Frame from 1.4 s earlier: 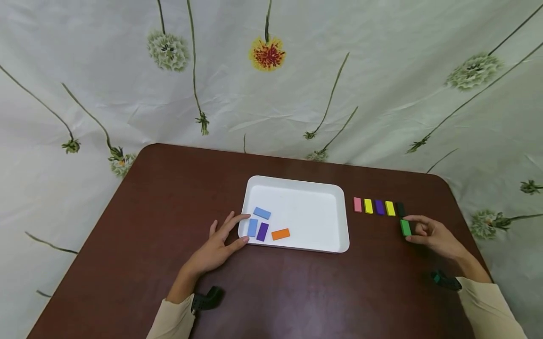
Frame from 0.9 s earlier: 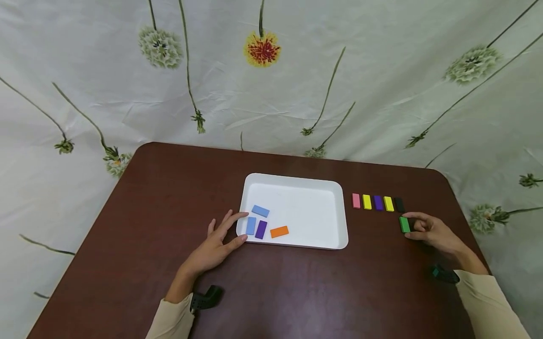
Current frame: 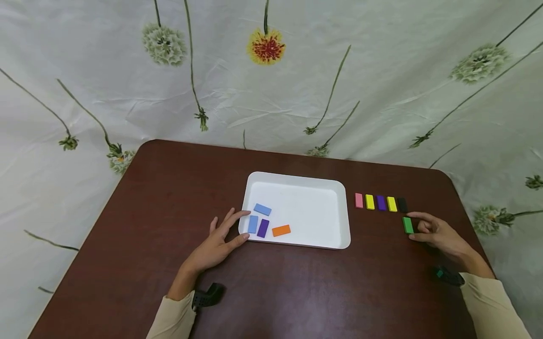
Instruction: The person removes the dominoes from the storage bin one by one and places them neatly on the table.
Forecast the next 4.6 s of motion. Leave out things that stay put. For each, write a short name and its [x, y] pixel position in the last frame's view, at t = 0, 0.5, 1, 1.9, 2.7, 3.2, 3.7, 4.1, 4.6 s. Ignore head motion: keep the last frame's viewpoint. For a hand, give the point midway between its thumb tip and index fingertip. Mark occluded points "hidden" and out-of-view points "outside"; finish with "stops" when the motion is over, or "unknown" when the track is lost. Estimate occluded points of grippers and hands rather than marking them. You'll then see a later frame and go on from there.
light blue domino: [263, 210] [263, 210] [263, 210] [262, 210] [267, 210] [312, 194] [378, 216] [397, 225] [396, 224]
right hand: [396, 223] [358, 211] [289, 204] [252, 212] [254, 212] [299, 197] [364, 216] [382, 225] [381, 225]

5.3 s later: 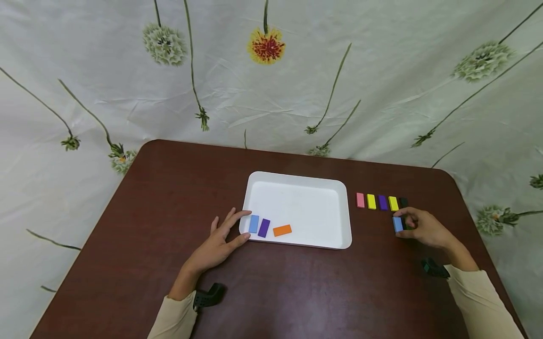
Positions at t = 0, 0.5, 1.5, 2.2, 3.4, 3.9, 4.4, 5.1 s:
orange domino: [283, 231] [283, 231] [283, 231] [282, 229] [371, 213] [386, 222] stops
right hand: [383, 225] [374, 221] [277, 227] [271, 231] [358, 215] [373, 223] [374, 222] [356, 212]

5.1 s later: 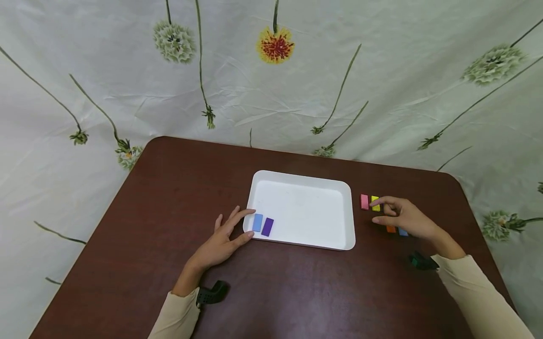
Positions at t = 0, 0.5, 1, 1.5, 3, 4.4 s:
light blue domino: [257, 222] [257, 222] [257, 222] [257, 222] [297, 203] [374, 219]
right hand: [360, 213] [298, 205] [255, 216] [247, 221] [286, 205] [358, 217]

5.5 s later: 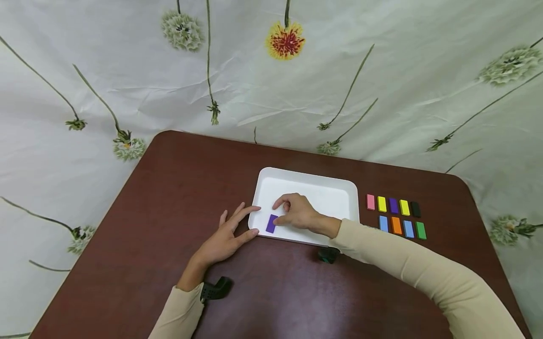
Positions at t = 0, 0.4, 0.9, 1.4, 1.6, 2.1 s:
purple domino: [271, 223] [274, 217] [295, 200] [377, 206] [377, 218] [374, 220]
right hand: [263, 216] [261, 216] [285, 202] [363, 207] [365, 217] unknown

